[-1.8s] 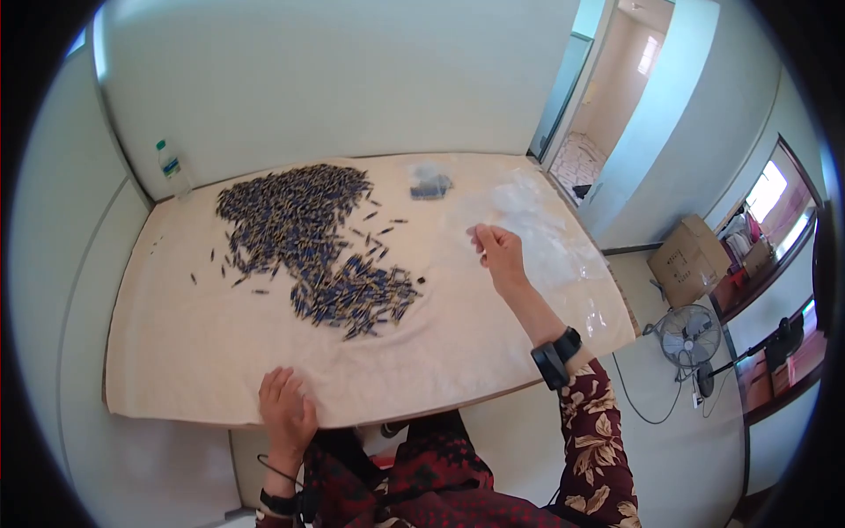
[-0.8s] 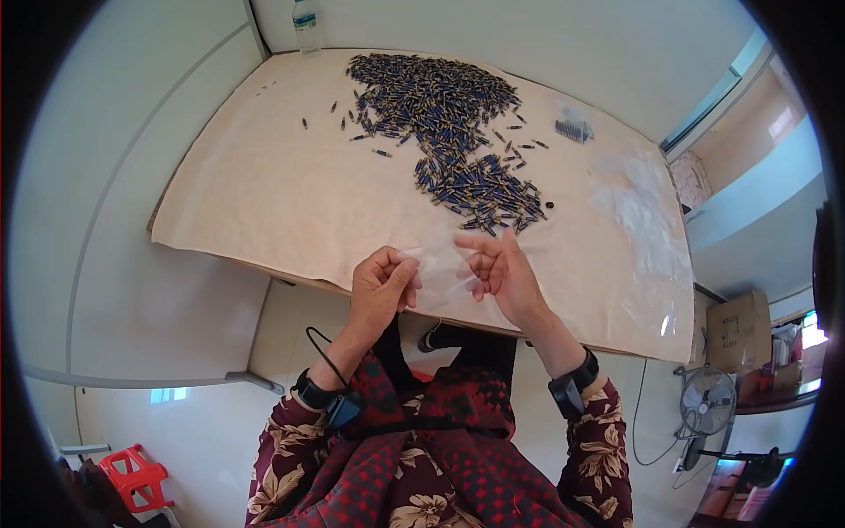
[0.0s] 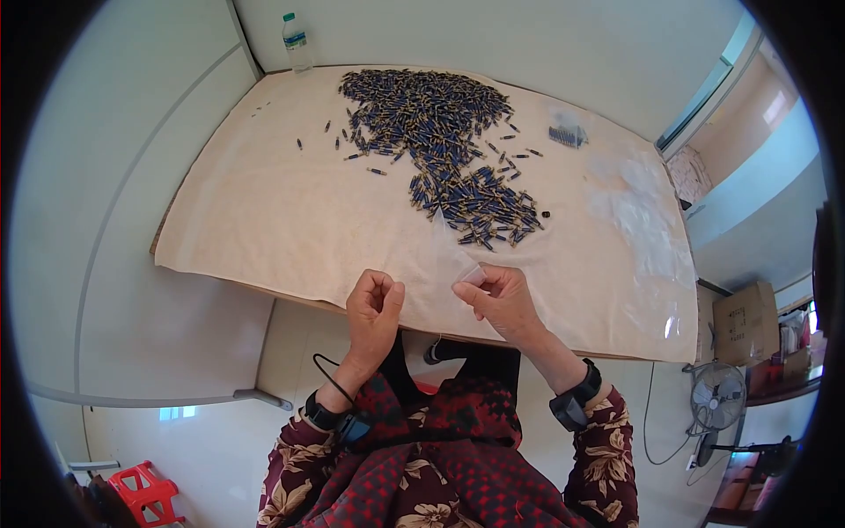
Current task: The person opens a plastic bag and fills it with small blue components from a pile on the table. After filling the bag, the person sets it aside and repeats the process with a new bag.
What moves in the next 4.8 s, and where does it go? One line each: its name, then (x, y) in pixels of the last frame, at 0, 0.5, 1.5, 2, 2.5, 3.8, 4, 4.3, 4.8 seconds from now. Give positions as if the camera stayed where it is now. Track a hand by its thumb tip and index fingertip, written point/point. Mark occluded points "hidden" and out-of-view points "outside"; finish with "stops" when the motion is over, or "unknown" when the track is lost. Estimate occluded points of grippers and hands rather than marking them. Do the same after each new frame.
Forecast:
clear plastic zip bag: (453, 261) (449, 272) (455, 269) (450, 257) (443, 263) (456, 276) (457, 276) (461, 280) (465, 287)
left hand: (400, 285)/(393, 289) (456, 303)/(443, 294) (449, 300)/(439, 302) (440, 288)/(433, 283) (437, 287)/(425, 280) (428, 303)/(421, 250) (438, 314)/(430, 263) (441, 317)/(435, 270) (443, 307)/(435, 260)
right hand: (456, 288)/(462, 297) (448, 293)/(472, 306) (471, 268)/(474, 261) (451, 266)/(462, 264) (448, 270)/(461, 273) (462, 271)/(458, 263) (466, 273)/(463, 253) (484, 272)/(473, 261) (507, 249)/(503, 233)

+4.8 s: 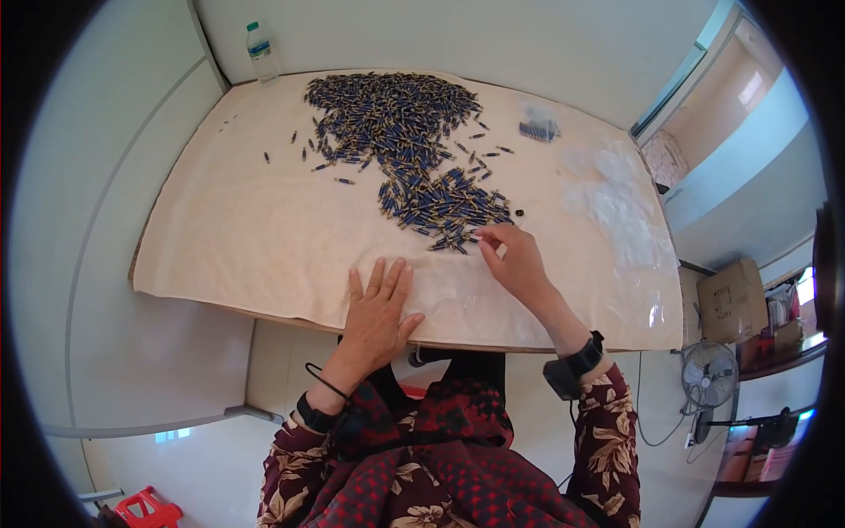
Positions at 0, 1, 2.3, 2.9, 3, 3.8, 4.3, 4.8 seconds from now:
pair of blue and gold components: (474, 238) (451, 239) (426, 253) (426, 252) (426, 253) (417, 258) (450, 271) (495, 259)
left hand: (419, 316)/(408, 270) (419, 271)/(419, 251) (418, 248)/(428, 245) (417, 249)/(426, 247) (417, 250)/(427, 249) (407, 248)/(413, 252) (453, 270)/(456, 271) (453, 273)/(445, 239)
right hand: (481, 252)/(476, 237) (455, 239)/(452, 232) (458, 218)/(455, 210) (435, 255)/(434, 253) (434, 257)/(433, 256) (451, 241)/(453, 237) (454, 272)/(444, 258) (504, 258)/(500, 252)

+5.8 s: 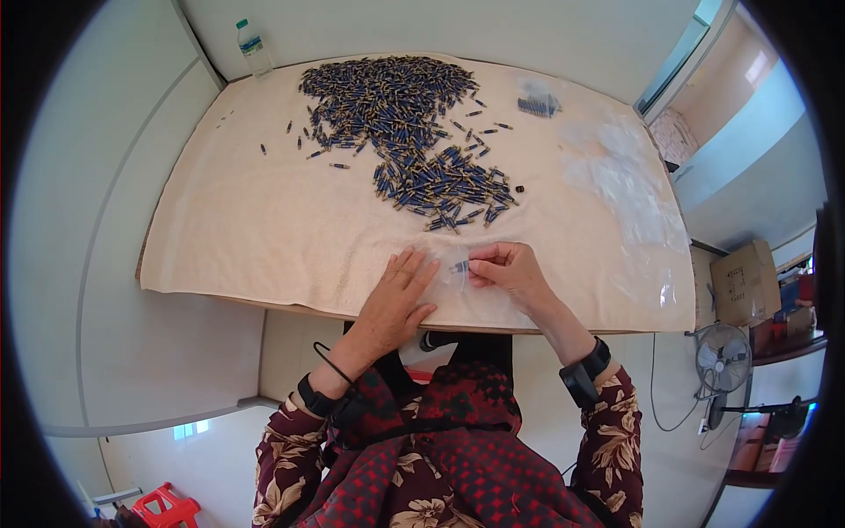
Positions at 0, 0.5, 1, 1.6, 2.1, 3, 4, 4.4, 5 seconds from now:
clear plastic zip bag: (448, 268) (448, 276) (450, 278) (449, 281) (447, 288) (444, 295) (438, 285) stops
pair of blue and gold components: (461, 267) (449, 279) (450, 281) (443, 289) (442, 299) (438, 303) (440, 293) stops
pair of blue and gold components: hidden hidden hidden hidden hidden hidden (449, 225) (442, 223) (438, 251)
left hand: (431, 307)/(438, 267) (426, 297)/(441, 267) (437, 286)/(447, 264) (427, 288)/(449, 266) (419, 296)/(448, 269) (429, 310)/(448, 266) (451, 309)/(447, 264) (449, 307)/(444, 263) (441, 258)/(446, 248)
right hand: (472, 262)/(469, 260) (462, 281)/(463, 278) (463, 286)/(459, 259) (462, 295)/(457, 258) (463, 301)/(454, 261) (467, 308)/(456, 264) (462, 235)/(463, 220) (444, 226)/(454, 219) (439, 260)/(444, 254)

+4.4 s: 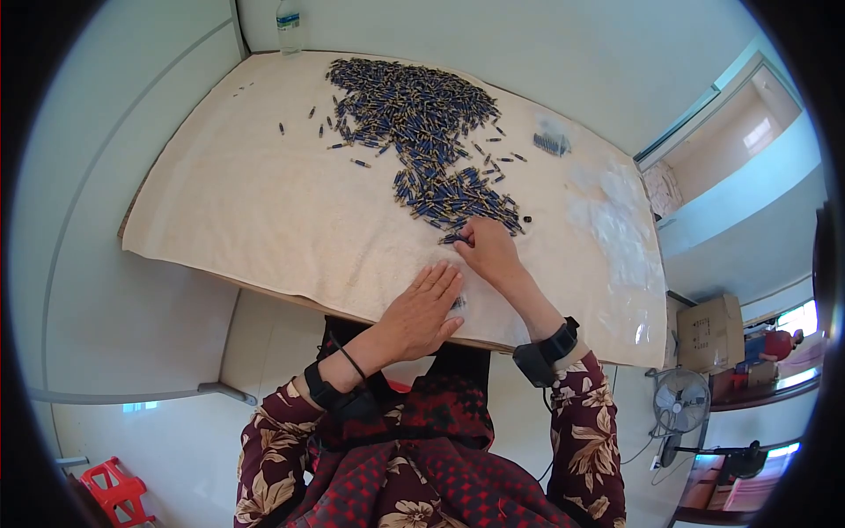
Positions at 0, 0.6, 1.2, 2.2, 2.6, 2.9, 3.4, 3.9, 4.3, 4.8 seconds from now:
pair of blue and gold components: (456, 239) (461, 265) (470, 285) (465, 301) (497, 290) (485, 296) (468, 290) (464, 296) (456, 304) (454, 306)
left hand: (457, 319)/(457, 277) (462, 272)/(465, 263) (454, 275)/(464, 265) (457, 304)/(467, 272) (428, 294)/(438, 276) (432, 318)/(444, 303) (430, 317)/(446, 308) (429, 317)/(446, 301) (434, 326)/(446, 298) (434, 326)/(448, 300)
right hand: (457, 242)/(467, 237) (459, 274)/(465, 269) (481, 290)/(478, 280) (476, 303)/(472, 295) (505, 292)/(505, 291) (494, 294)/(494, 293) (477, 292)/(475, 291) (474, 296)/(473, 293) (466, 302)/(466, 301) (463, 306)/(465, 304)

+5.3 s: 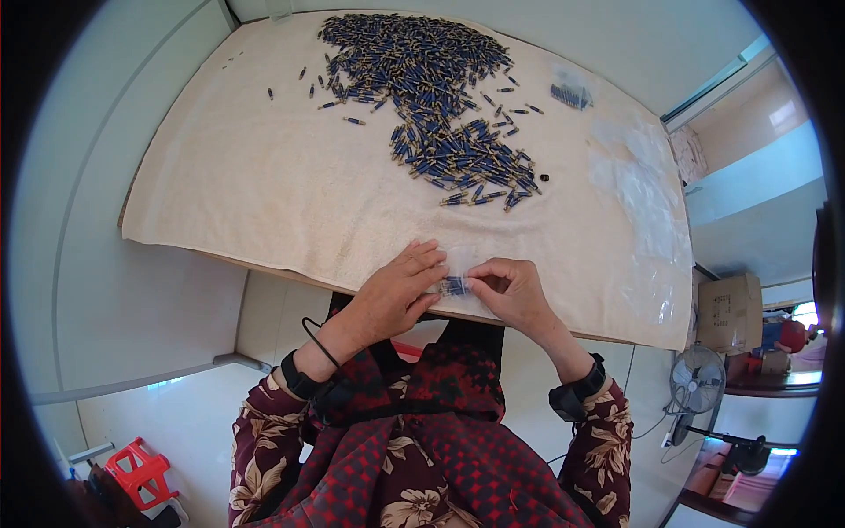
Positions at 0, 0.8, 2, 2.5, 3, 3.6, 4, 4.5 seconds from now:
pair of blue and gold components: hidden hidden (500, 184) (511, 187) (486, 199) (461, 203) (447, 202) (453, 205)
left hand: (435, 300)/(448, 270) (439, 309)/(454, 275) (439, 307)/(447, 278) (446, 252)/(451, 237) (456, 229)/(465, 218) (453, 212)/(458, 217) (444, 204)/(453, 211) (448, 209)/(451, 211)
right hand: (468, 282)/(469, 278) (473, 282)/(473, 278) (495, 197)/(497, 177) (502, 189)/(500, 183) (495, 200)/(489, 194) (475, 206)/(463, 205) (457, 216)/(450, 199) (493, 208)/(492, 191)

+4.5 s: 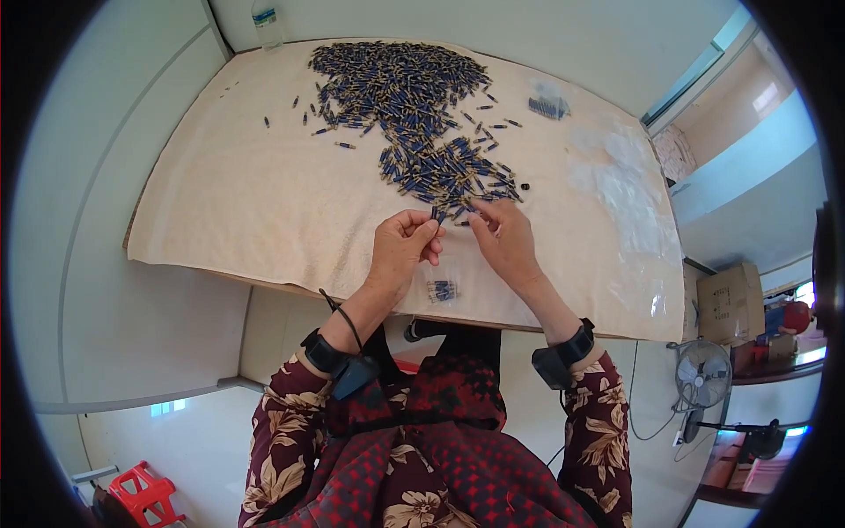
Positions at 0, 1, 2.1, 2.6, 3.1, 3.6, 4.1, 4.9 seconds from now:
pair of blue and gold components: (437, 215) (475, 244) (452, 265) (445, 275) stops
left hand: (432, 219)/(436, 221) (441, 253)/(443, 250) (425, 292)/(429, 278) (424, 293)/(430, 273) (423, 293)/(434, 265) (430, 295)/(442, 273) stops
right hand: (476, 217)/(474, 201) (482, 244)/(478, 237) (461, 268)/(459, 262) (460, 280)/(457, 273) (458, 280)/(455, 274) (461, 281)/(458, 275) (508, 222)/(503, 206) (499, 231)/(499, 223)

